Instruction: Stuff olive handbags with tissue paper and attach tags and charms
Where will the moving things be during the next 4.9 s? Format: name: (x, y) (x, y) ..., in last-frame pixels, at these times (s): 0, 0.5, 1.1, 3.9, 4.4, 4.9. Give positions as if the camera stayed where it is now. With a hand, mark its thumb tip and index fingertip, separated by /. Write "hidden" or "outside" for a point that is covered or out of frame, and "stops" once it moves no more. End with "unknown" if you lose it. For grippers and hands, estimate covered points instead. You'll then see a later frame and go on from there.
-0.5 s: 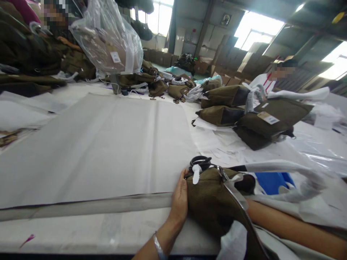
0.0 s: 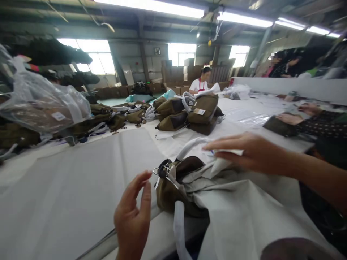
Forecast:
olive handbag with wrapped handles: (182, 189) (182, 189) (182, 189) (200, 176) (203, 178) (202, 187)
white tissue paper sheet: (249, 209) (254, 196) (217, 170) hidden hidden hidden
left hand: (152, 185)/(150, 174) (253, 251)/(332, 246) (243, 178)/(257, 149) unknown
right hand: (219, 156)/(206, 151) (309, 199)/(274, 198) (299, 175)/(259, 168) (220, 188)/(217, 188) (227, 189)/(221, 191) (231, 190)/(224, 190)

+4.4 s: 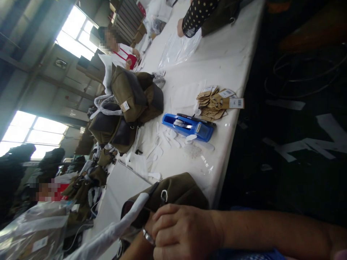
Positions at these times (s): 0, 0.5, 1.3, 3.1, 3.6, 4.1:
olive handbag with wrapped handles: (165, 202) outside outside hidden hidden hidden
white tissue paper sheet: (119, 195) (119, 195) (119, 195) outside outside outside
right hand: outside/(159, 259) outside outside unknown

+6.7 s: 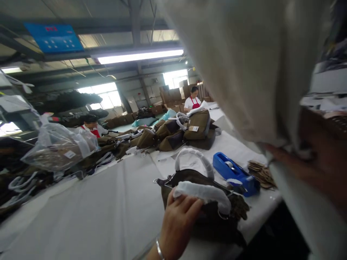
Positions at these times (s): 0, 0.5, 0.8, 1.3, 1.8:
olive handbag with wrapped handles: (201, 206) (202, 240) outside (209, 252) (209, 252)
white tissue paper sheet: hidden (175, 198) (186, 198) (193, 199) (189, 222)

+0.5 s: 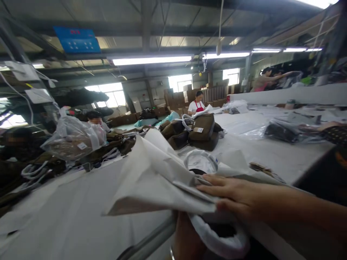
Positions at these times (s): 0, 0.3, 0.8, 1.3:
olive handbag with wrapped handles: (211, 211) (213, 230) (215, 226) (215, 226)
white tissue paper sheet: (187, 181) (194, 186) (202, 185) (198, 203)
right hand: (217, 210)/(197, 188) (205, 202)/(193, 185) (219, 192)/(208, 189) (211, 178)/(201, 173)

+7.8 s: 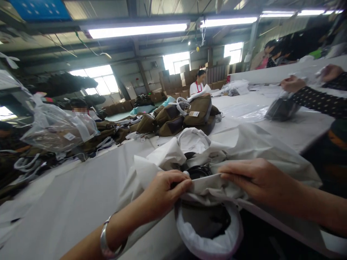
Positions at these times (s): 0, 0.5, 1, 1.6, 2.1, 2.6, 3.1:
white tissue paper sheet: (217, 177) (209, 183) (205, 180) (203, 175) (196, 171) (196, 162) (197, 179)
left hand: (191, 181)/(192, 193) (201, 196)/(203, 183) (184, 181)/(185, 186) (186, 161)/(186, 162) (145, 202)/(153, 211) (163, 159)/(163, 152) (175, 189)/(182, 180)
right hand: (224, 173)/(216, 173) (228, 195)/(218, 198) (209, 158)/(206, 161) (199, 184)/(187, 169) (194, 182)/(184, 168) (195, 173)/(186, 158) unknown

